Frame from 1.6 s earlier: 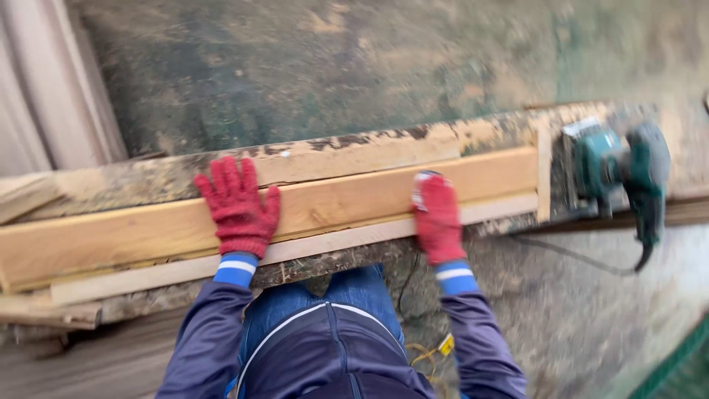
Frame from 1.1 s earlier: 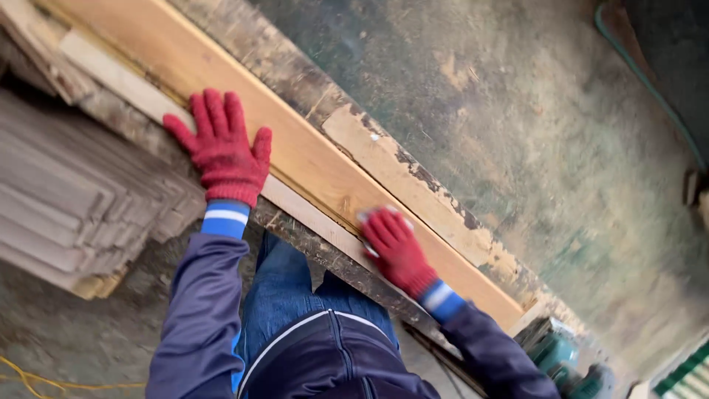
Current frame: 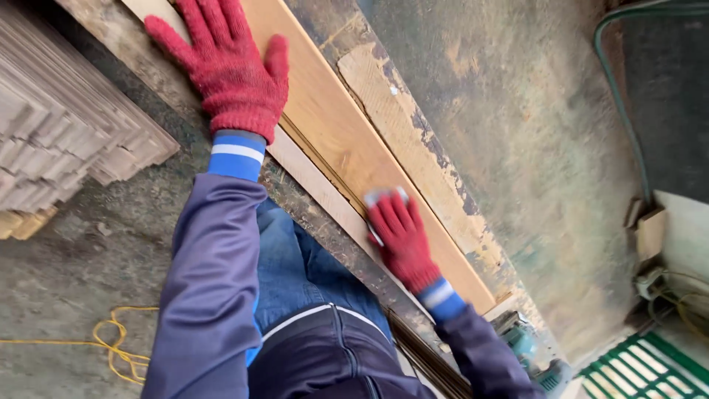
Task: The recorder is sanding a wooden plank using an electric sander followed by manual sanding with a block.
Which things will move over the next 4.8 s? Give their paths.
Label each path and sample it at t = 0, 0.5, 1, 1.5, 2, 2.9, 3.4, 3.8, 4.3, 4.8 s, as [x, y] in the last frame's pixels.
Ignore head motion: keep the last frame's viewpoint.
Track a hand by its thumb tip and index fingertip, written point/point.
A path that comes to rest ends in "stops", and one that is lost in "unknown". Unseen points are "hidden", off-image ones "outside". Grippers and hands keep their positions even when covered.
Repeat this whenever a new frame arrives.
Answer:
light blue sandpaper block: [385, 211] [361, 179] [333, 143] [374, 137] [428, 212] [357, 147] [452, 278] [427, 242] [398, 213] [397, 210]
left hand: [278, 38]/outside [294, 32]/outside [297, 33]/outside [293, 23]/outside [293, 22]/outside [302, 35]/outside [344, 128]/[310, 88] [345, 133]/[314, 96] stops
right hand: [369, 233]/[370, 201] [344, 212]/[346, 175] [316, 178]/[318, 137] [345, 164]/[356, 123] [395, 227]/[409, 200] [327, 172]/[343, 140] [426, 287]/[434, 265] [402, 257]/[410, 234] [380, 238]/[386, 215] [377, 236]/[385, 214]

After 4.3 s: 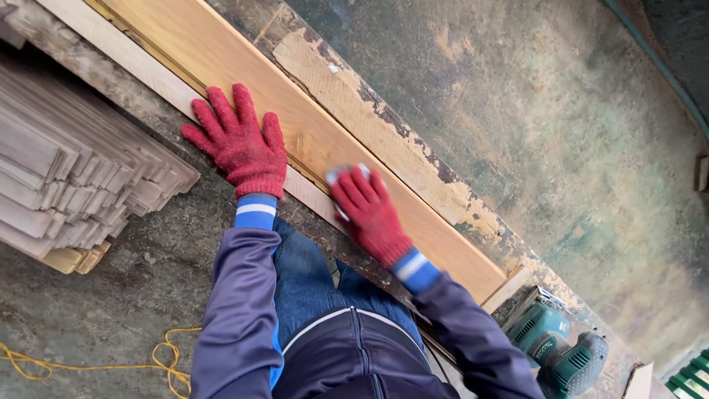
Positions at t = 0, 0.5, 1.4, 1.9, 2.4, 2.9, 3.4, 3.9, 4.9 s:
light blue sandpaper block: [348, 185] [349, 184] [377, 222] [336, 174] [399, 230] [431, 258] [393, 220] [353, 186] [452, 258]
left hand: [274, 116]/[239, 89] [273, 117]/[238, 89] [270, 118]/[236, 91] [273, 119]/[238, 88] [272, 117]/[236, 85] [271, 114]/[237, 83] [274, 115]/[240, 85] [274, 113]/[241, 85] [314, 126]/[282, 100]
right hand: [336, 214]/[334, 188] [337, 213]/[336, 188] [360, 242]/[359, 220] [327, 207]/[323, 176] [382, 252]/[379, 223] [411, 274]/[411, 246] [377, 241]/[375, 214] [337, 212]/[337, 190] [427, 271]/[432, 249]

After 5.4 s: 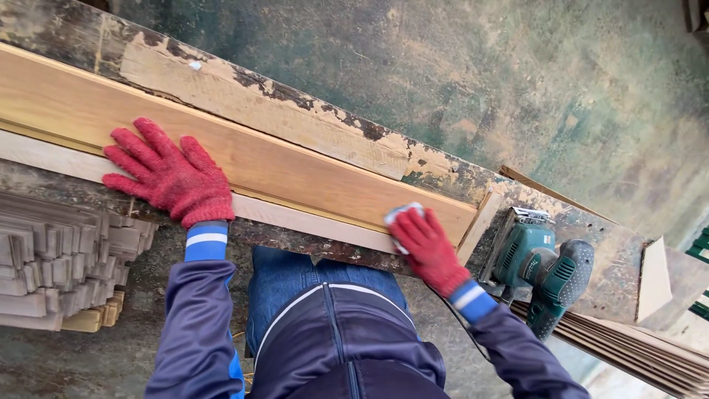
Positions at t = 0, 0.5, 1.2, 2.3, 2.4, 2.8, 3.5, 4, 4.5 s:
light blue sandpaper block: [407, 222] [339, 194] [401, 217] [246, 133] [278, 154] [242, 135] [216, 124] [281, 156] [342, 199]
right hand: [392, 246]/[383, 220] [339, 219]/[327, 193] [388, 240]/[378, 216] [243, 173]/[227, 142] [268, 187]/[259, 161] [237, 170]/[225, 145] [218, 160]/[197, 135] [272, 187]/[261, 163] [326, 220]/[319, 200]

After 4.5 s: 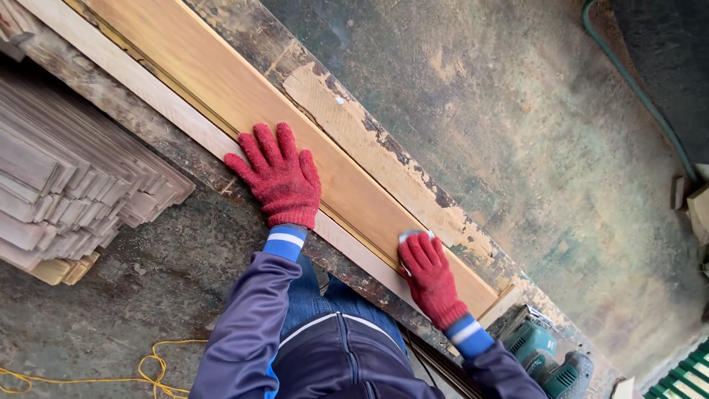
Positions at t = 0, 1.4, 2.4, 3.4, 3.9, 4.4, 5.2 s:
light blue sandpaper block: [417, 247] [366, 218] [404, 243] [379, 210] [463, 273] [486, 289] [436, 260]
left hand: [305, 152]/[280, 127] [297, 160]/[269, 125] [301, 163]/[264, 122] [301, 166]/[264, 119] [352, 218]/[304, 164] stops
right hand: [395, 260]/[396, 241] [347, 238]/[345, 216] [382, 261]/[383, 239] [360, 235]/[366, 210] [437, 284]/[453, 262] [461, 294]/[479, 276] [415, 270]/[436, 251]

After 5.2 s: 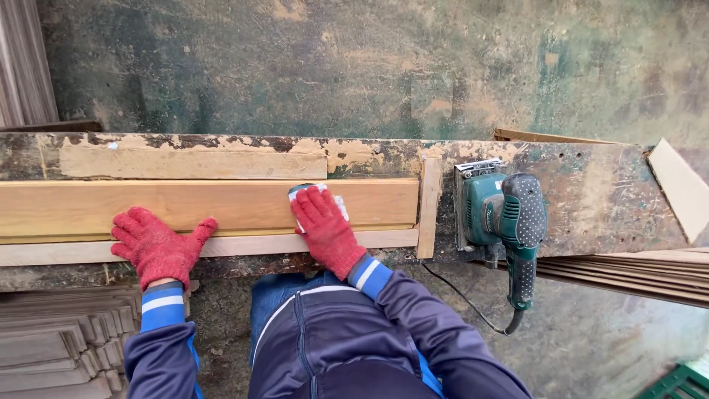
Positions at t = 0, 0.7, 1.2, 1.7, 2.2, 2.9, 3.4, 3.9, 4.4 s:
light blue sandpaper block: [314, 203] [397, 192] [407, 193] [407, 193] [372, 212] [331, 220] [180, 222] outside outside
left hand: [213, 223]/[128, 211] [212, 224]/[129, 214] [206, 226]/[123, 214] [206, 226]/[124, 214] [206, 224]/[126, 213] [202, 225]/[125, 208] [154, 244]/[123, 236] [38, 362]/[12, 361] outside
right hand: [305, 225]/[299, 197] [373, 206]/[380, 181] [388, 209]/[393, 185] [389, 212]/[389, 187] [361, 237]/[350, 211] [322, 247]/[312, 227] [188, 253]/[168, 238] [34, 273]/outside outside

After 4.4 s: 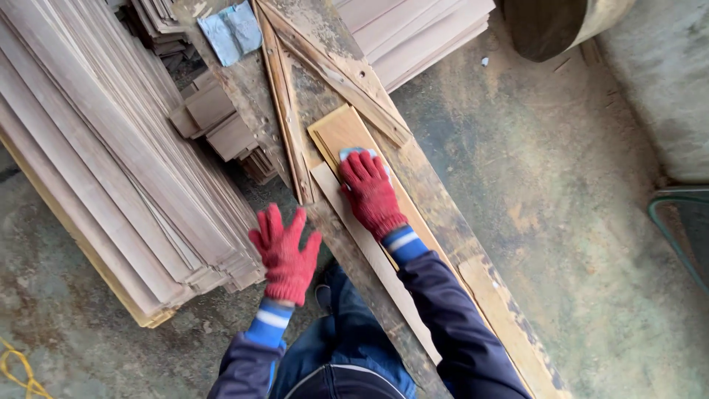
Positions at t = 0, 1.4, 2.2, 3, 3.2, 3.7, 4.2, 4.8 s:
light blue sandpaper block: [359, 165] [359, 159] [342, 135] [354, 157] [385, 208] [363, 164] [374, 176] [402, 224]
left hand: [318, 235]/[302, 208] [314, 137]/[309, 119] [313, 144]/[306, 124] stops
right hand: [335, 184]/[340, 165] [341, 174]/[343, 161] [322, 154]/[326, 141] [335, 173]/[335, 157] [367, 222]/[367, 205] [345, 182]/[347, 168] [354, 191]/[355, 177] [384, 242]/[382, 219]

